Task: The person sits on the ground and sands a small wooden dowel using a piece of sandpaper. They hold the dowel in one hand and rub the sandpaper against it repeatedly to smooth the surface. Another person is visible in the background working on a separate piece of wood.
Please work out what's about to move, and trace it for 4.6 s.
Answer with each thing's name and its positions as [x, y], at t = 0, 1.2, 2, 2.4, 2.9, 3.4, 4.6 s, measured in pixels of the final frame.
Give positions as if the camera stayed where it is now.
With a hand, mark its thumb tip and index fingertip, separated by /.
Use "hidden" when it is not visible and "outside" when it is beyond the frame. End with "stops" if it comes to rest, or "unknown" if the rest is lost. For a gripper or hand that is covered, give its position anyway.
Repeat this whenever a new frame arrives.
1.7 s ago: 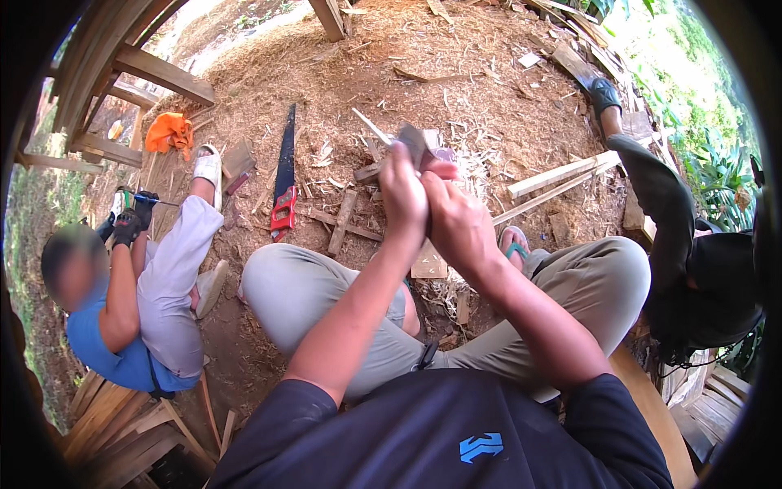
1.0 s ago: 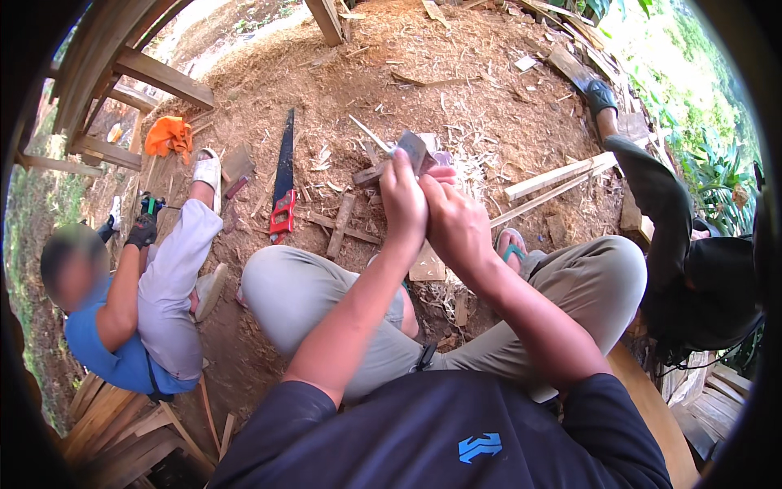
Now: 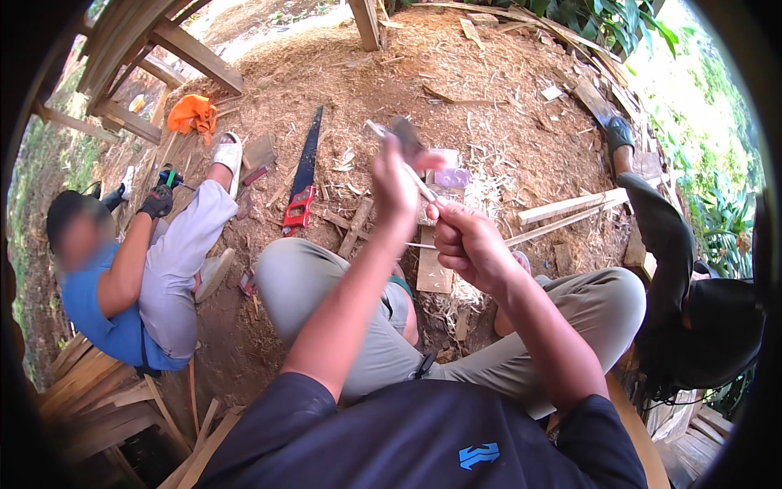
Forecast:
thin wooden dowel: [409, 169] [412, 164] [422, 154] [428, 165] [417, 178] [433, 158] [416, 159]
folded piece of sandpaper: [407, 139] [415, 144] [447, 149] [454, 172] [388, 135] [458, 166] [438, 160]
left hand: [385, 134]/[413, 143] [394, 136]/[420, 147] [428, 146]/[453, 157] [438, 163]/[447, 179] [380, 136]/[407, 140] [433, 154]/[452, 167] [421, 153]/[446, 159]
right hand: [441, 202]/[435, 218] [442, 194]/[435, 217] [459, 192]/[458, 206] [454, 204]/[455, 197] [451, 206]/[453, 209] [463, 195]/[457, 208] [449, 206]/[452, 204]

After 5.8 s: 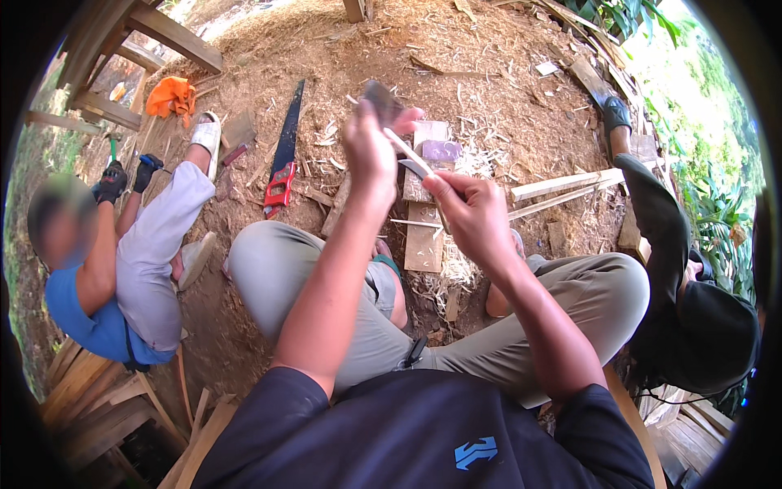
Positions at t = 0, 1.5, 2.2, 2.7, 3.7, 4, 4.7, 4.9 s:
thin wooden dowel: [391, 137] [390, 134] [386, 146] [399, 141] [401, 130] [409, 128] [406, 124] [387, 153]
folded piece of sandpaper: [381, 104] [384, 109] [351, 106] [406, 123] [425, 134] [434, 140] [433, 138] [366, 107]
left hand: [360, 99]/[390, 100] [362, 104]/[394, 108] [339, 106]/[365, 104] [385, 115]/[409, 120] [404, 124]/[429, 132] [416, 126]/[436, 134] [414, 127]/[438, 140] [346, 101]/[373, 103]
right hand: [434, 184]/[432, 182] [433, 175]/[436, 170] [438, 194]/[439, 182] [432, 180]/[418, 203] [446, 181]/[444, 179] [437, 177]/[429, 194] [436, 180]/[437, 180] [432, 179]/[414, 200]

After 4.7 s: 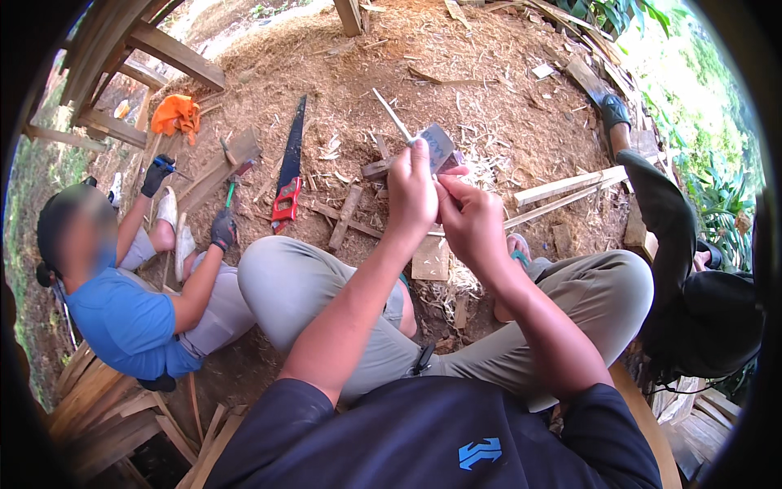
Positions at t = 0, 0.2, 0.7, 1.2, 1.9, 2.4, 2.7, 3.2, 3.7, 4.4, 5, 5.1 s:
thin wooden dowel: [407, 134] [390, 163] [407, 140] [389, 157] [376, 164] [481, 112] [471, 106] [515, 128] [461, 165] [466, 193] [394, 187] [391, 191]
folded piece of sandpaper: [434, 147] [367, 119] [431, 147] [382, 130] [336, 126] [383, 104] [392, 103] [404, 108] [386, 126] [375, 133] [295, 130] [291, 131]
left hand: [414, 137]/[438, 148] [348, 114]/[374, 115] [413, 140]/[436, 149] [363, 128]/[388, 128] [319, 128]/[349, 120] [354, 115]/[378, 105] [361, 113]/[386, 105] [375, 115]/[401, 112] [368, 122]/[402, 120] [352, 130]/[382, 130] [268, 136]/[302, 131] [265, 136]/[297, 132]
right hand: [438, 188]/[439, 188] [433, 187]/[417, 208] [438, 194]/[435, 198] [435, 197]/[440, 195] [452, 205]/[439, 193] [502, 158]/[496, 148] [506, 156]/[501, 145] [509, 163]/[501, 156] [510, 164]/[469, 161] [444, 191]/[447, 190] [444, 194]/[428, 193] [438, 201]/[423, 199]

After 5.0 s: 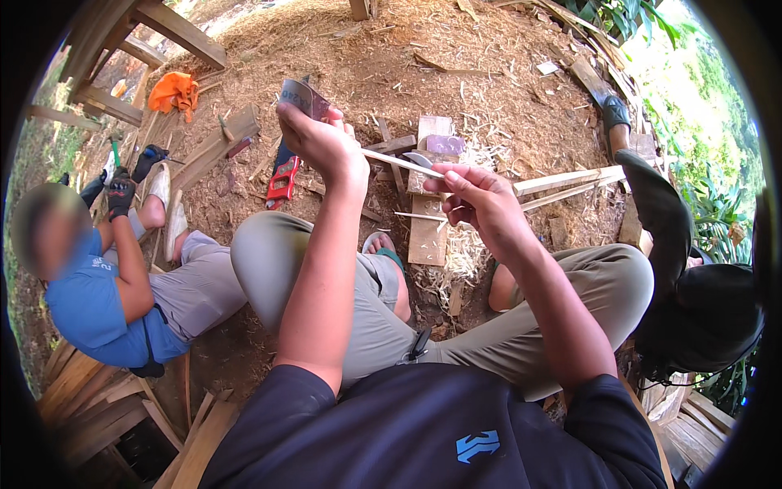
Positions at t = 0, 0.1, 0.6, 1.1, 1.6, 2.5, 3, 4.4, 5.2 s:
thin wooden dowel: [401, 163] [398, 167] [398, 144] [419, 110] [427, 114] [417, 119] [415, 117] [407, 130] [407, 138]
folded piece of sandpaper: [303, 100] [298, 102] [301, 105] [393, 107] [447, 113] [434, 118] [427, 115] [409, 118] [404, 118]
left hand: [275, 104]/[310, 103] [272, 105]/[304, 103] [276, 105]/[306, 99] [371, 104]/[404, 99] [441, 113]/[449, 114] [420, 106]/[441, 118] [409, 105]/[435, 122] [391, 109]/[418, 119] [388, 108]/[412, 116]
right hand: [451, 172]/[435, 171] [445, 179]/[429, 177] [456, 177]/[453, 167] [475, 157]/[471, 148] [474, 167]/[474, 159] [452, 163]/[454, 151] [452, 157]/[444, 171] [442, 163]/[432, 176] [435, 178]/[436, 177]

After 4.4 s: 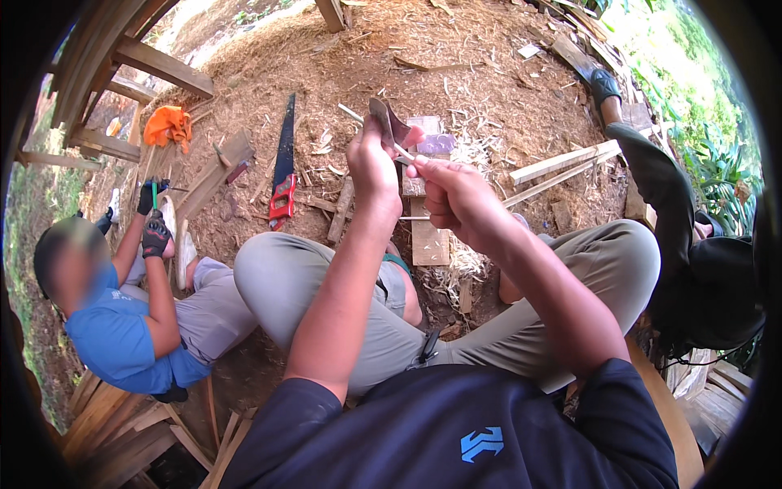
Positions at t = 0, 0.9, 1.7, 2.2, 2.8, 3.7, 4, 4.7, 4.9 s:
folded piece of sandpaper: [386, 123] [382, 124] [364, 118] [387, 128] [398, 117] [381, 123] [367, 118] [387, 122] [402, 128]
left hand: [367, 118]/[395, 123] [364, 117]/[389, 121] [355, 113]/[380, 117] [365, 118]/[390, 121] [372, 107]/[398, 115] [355, 113]/[382, 115] [350, 109]/[376, 112] [368, 115]/[398, 119] [380, 115]/[407, 122]
right hand: [423, 164]/[415, 179] [419, 180]/[420, 179] [412, 177]/[416, 185] [425, 184]/[425, 186] [422, 161]/[411, 176] [423, 185]/[423, 183] [423, 185]/[422, 183] [429, 180]/[431, 180] [427, 176]/[427, 175]

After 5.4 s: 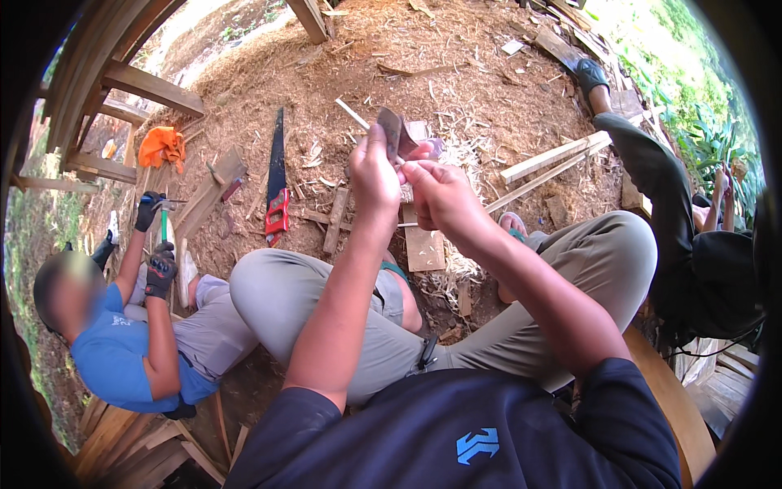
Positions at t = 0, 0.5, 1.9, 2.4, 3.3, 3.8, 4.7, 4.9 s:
thin wooden dowel: [376, 134] [375, 145] [376, 150] [388, 145] [368, 160] [363, 160] [379, 149] [366, 157]
folded piece of sandpaper: [395, 133] [389, 136] [383, 135] [408, 143] [340, 127] [352, 130] [393, 142] [357, 129]
left hand: [367, 124]/[398, 131] [370, 128]/[398, 139] [367, 131]/[392, 134] [379, 133]/[407, 138] [333, 123]/[360, 123] [335, 126]/[362, 128] [359, 128]/[383, 129] [340, 126]/[366, 126]
right hand: [411, 170]/[406, 185] [412, 173]/[404, 184] [415, 191]/[418, 187] [414, 177]/[412, 192] [408, 189]/[410, 197] [399, 187]/[389, 202] [406, 185]/[401, 192] [410, 194]/[414, 197]

